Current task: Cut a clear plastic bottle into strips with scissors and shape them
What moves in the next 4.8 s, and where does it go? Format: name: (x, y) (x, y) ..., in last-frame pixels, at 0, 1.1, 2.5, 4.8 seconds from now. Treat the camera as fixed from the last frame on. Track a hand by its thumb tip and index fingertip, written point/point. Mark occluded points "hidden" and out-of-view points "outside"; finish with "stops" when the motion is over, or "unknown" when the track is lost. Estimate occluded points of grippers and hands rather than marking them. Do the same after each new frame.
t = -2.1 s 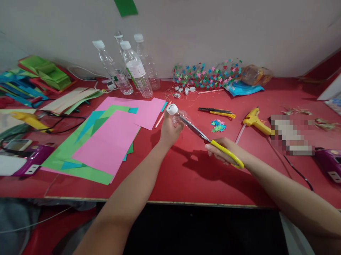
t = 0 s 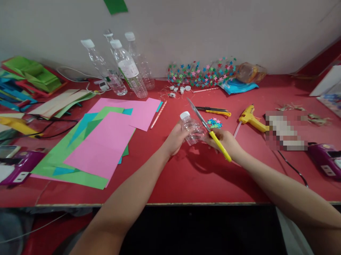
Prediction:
clear plastic bottle top with white cap: (191, 130) (196, 133) (190, 131) (171, 117)
large yellow-handled scissors: (210, 132) (210, 133) (207, 137) (203, 144)
left hand: (197, 126)/(194, 122) (200, 133)/(201, 126) (197, 128)/(191, 123) (174, 111)/(167, 109)
right hand: (201, 139)/(212, 141) (205, 139)/(212, 141) (199, 142)/(212, 144) (196, 153)/(206, 157)

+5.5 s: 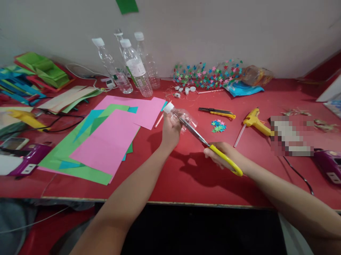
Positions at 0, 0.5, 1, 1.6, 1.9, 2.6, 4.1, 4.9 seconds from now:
clear plastic bottle top with white cap: (178, 117) (178, 117) (179, 118) (181, 118) (181, 118) hidden (197, 133) (196, 134)
large yellow-handled scissors: (208, 145) (208, 144) (208, 145) (209, 143) (208, 143) (209, 142) (210, 135) (206, 137)
right hand: (201, 152)/(210, 159) (201, 152)/(212, 158) (199, 152)/(212, 159) (201, 150)/(213, 157) (201, 151)/(213, 156) (201, 150)/(211, 157) (210, 141)/(217, 142) (206, 142)/(210, 145)

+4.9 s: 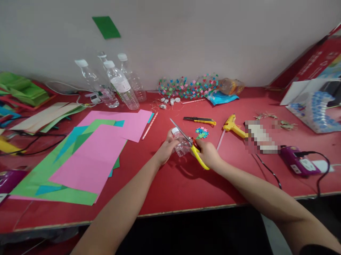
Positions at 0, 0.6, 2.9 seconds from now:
left hand: (182, 139)/(179, 131) (184, 140)/(180, 130) (167, 171)/(158, 181)

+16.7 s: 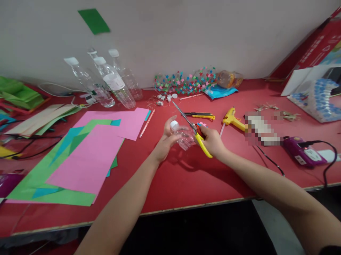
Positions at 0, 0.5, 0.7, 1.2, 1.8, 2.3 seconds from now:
clear plastic bottle top with white cap: (183, 136) (183, 139) (170, 128) (154, 124) (156, 124) (160, 125)
large yellow-handled scissors: (196, 132) (193, 139) (199, 137) (196, 143) stops
left hand: (181, 135)/(175, 115) (187, 135)/(179, 123) (174, 125)/(163, 115) (156, 118)/(144, 114) (157, 118)/(143, 112) (162, 121)/(148, 113)
right hand: (194, 136)/(202, 138) (191, 145)/(198, 145) (190, 143)/(203, 145) (191, 152)/(200, 156) (190, 151)/(199, 157) (188, 152)/(199, 158)

